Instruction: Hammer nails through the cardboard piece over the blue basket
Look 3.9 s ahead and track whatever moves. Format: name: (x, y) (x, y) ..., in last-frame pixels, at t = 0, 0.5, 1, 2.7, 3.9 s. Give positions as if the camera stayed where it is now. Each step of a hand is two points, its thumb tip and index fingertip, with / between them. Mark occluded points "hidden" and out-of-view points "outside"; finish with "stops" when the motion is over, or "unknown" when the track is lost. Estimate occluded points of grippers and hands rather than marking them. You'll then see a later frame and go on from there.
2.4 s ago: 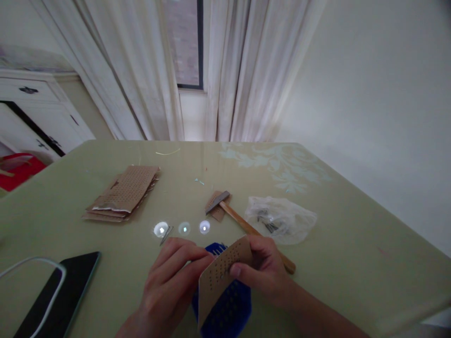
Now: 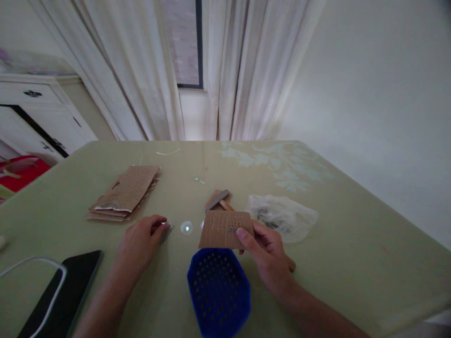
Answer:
perforated cardboard piece with red back: (226, 230) (219, 260) (215, 278) (231, 232) (212, 281)
second bunch of nails: hidden hidden (227, 267) (221, 275) (171, 231)
left hand: (168, 221)/(168, 224) (211, 263)/(216, 266) (210, 272)/(216, 267) (203, 294)/(219, 291) (211, 270)/(217, 261)
right hand: (237, 229)/(232, 235) (236, 257)/(230, 250) (233, 269)/(228, 262) (239, 237)/(238, 237) (238, 268)/(221, 260)

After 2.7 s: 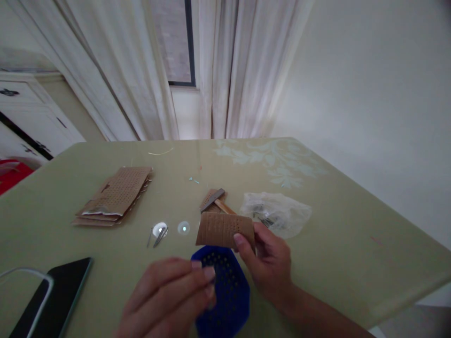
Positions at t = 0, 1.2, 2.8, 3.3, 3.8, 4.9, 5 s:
perforated cardboard piece with red back: (225, 231) (206, 283) (202, 274) (225, 221) (222, 233) (225, 222) (230, 221)
blue plastic basket: (223, 291) (223, 291) (223, 291) (223, 291) (223, 291) (213, 296) (215, 291)
second bunch of nails: (215, 277) (162, 233) hidden hidden hidden hidden hidden
third bunch of nails: hidden (226, 267) hidden (195, 261) (175, 233) hidden hidden
left hand: (198, 296)/(214, 292) (206, 271)/(212, 261) unknown
right hand: (235, 236)/(233, 236) (233, 268)/(215, 260) (231, 286)/(227, 261) (242, 225)/(245, 203) (237, 226)/(238, 204) (233, 228)/(239, 208) (235, 230)/(239, 200)

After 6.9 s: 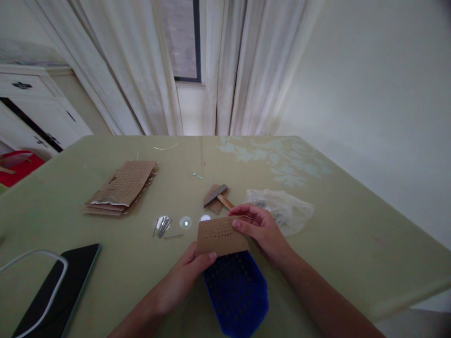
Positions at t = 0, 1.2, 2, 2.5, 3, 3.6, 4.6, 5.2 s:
perforated cardboard piece with red back: (222, 238) (230, 269) (230, 271) (230, 264) (230, 264) (226, 254) (225, 248) (226, 247)
blue plastic basket: (235, 288) (235, 288) (235, 288) (235, 288) (235, 288) (232, 289) (225, 282) (225, 282)
left hand: (212, 244)/(221, 230) (215, 268)/(225, 238) (212, 268)/(225, 240) (195, 232)/(196, 230) (239, 331)/(274, 334) (212, 280)/(210, 223) (211, 265)/(214, 228) (208, 257)/(211, 224)
right hand: (231, 223)/(231, 216) (231, 239)/(236, 236) (232, 240)/(231, 236) (236, 216)/(240, 210) (237, 222)/(235, 208) (244, 288)/(225, 226) (237, 274)/(230, 230) (240, 252)/(228, 227)

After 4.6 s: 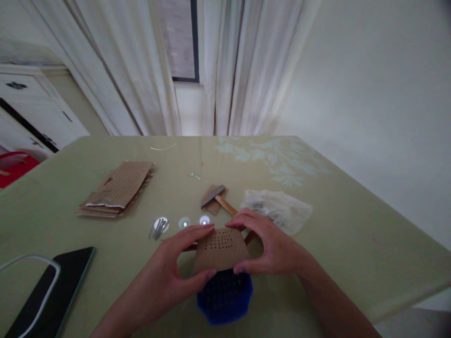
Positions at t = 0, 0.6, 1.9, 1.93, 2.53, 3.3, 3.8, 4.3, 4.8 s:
perforated cardboard piece with red back: (222, 250) (223, 249) (225, 248) (225, 248) (225, 248) (229, 238) (228, 239) (224, 241) (222, 251)
steel nail: hidden hidden (208, 223) (207, 221) (186, 216) (188, 235) stops
left hand: (209, 268)/(211, 229) (205, 259)/(208, 225) (197, 228)/(200, 233) (196, 226)/(198, 231) (176, 217)/(182, 214) (187, 228)/(200, 231) (195, 238)/(209, 235) (189, 226)/(197, 224) (189, 226)/(192, 216)
right hand: (234, 277)/(227, 231) (238, 254)/(226, 228) (236, 221)/(231, 211) (236, 221)/(231, 211) (238, 215)/(233, 210) (246, 230)/(236, 228) (241, 229)/(235, 222) (241, 231)/(232, 227) (239, 237)/(225, 232)

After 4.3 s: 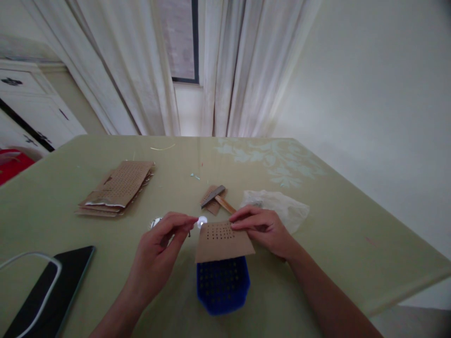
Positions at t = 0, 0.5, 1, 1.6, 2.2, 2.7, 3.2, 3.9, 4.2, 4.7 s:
perforated cardboard piece with red back: (224, 240) (222, 249) stops
wooden-handled hammer: (229, 207) (229, 207) (229, 207) (229, 207) (229, 207) (229, 207) (232, 213) (230, 298) hidden hidden
steel nail: (190, 232) (190, 234) (196, 226) (197, 233) (203, 240) (204, 240) (208, 242) (211, 239) stops
left hand: (190, 225)/(198, 224) (190, 225)/(193, 215) (194, 231)/(199, 231) (194, 236)/(198, 234) (202, 240)/(205, 246) (205, 240)/(208, 247) (205, 244)/(209, 249) (205, 246)/(214, 247) stops
right hand: (241, 230)/(232, 227) (239, 236)/(225, 231) (239, 235)/(225, 225) (236, 221)/(228, 209) (237, 223)/(230, 209) (237, 222)/(230, 209) (239, 222)/(235, 221) (276, 260)/(268, 258) (279, 271)/(265, 264) (280, 269)/(270, 266)

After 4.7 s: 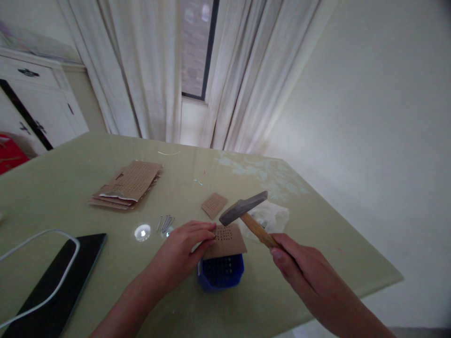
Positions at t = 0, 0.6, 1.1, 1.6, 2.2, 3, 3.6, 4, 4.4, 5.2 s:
perforated cardboard piece with red back: (223, 240) (223, 235) (221, 230) stops
wooden-handled hammer: (264, 236) (256, 230) (251, 227) (250, 224) (248, 219) (247, 217) (246, 226) (244, 230) (245, 231) (252, 213)
steel nail: (215, 233) (212, 227) (211, 222) (208, 220) (209, 220) (210, 222) hidden hidden hidden hidden
left hand: (209, 240)/(218, 242) (211, 232)/(216, 231) (210, 225)/(215, 223) (207, 221)/(212, 221) (207, 221)/(213, 219) (207, 224)/(213, 225) (209, 227)/(215, 231) (211, 235)/(213, 213) (211, 235)/(211, 210) (176, 226)/(178, 227)
right hand: (271, 249)/(263, 252) (236, 226)/(245, 226) (232, 222)/(241, 223) (232, 219)/(241, 220) (232, 220)/(240, 221) (249, 227)/(249, 231) (251, 236)/(247, 238) (247, 240)/(245, 244) (245, 241)/(241, 244) (245, 205)/(241, 213)

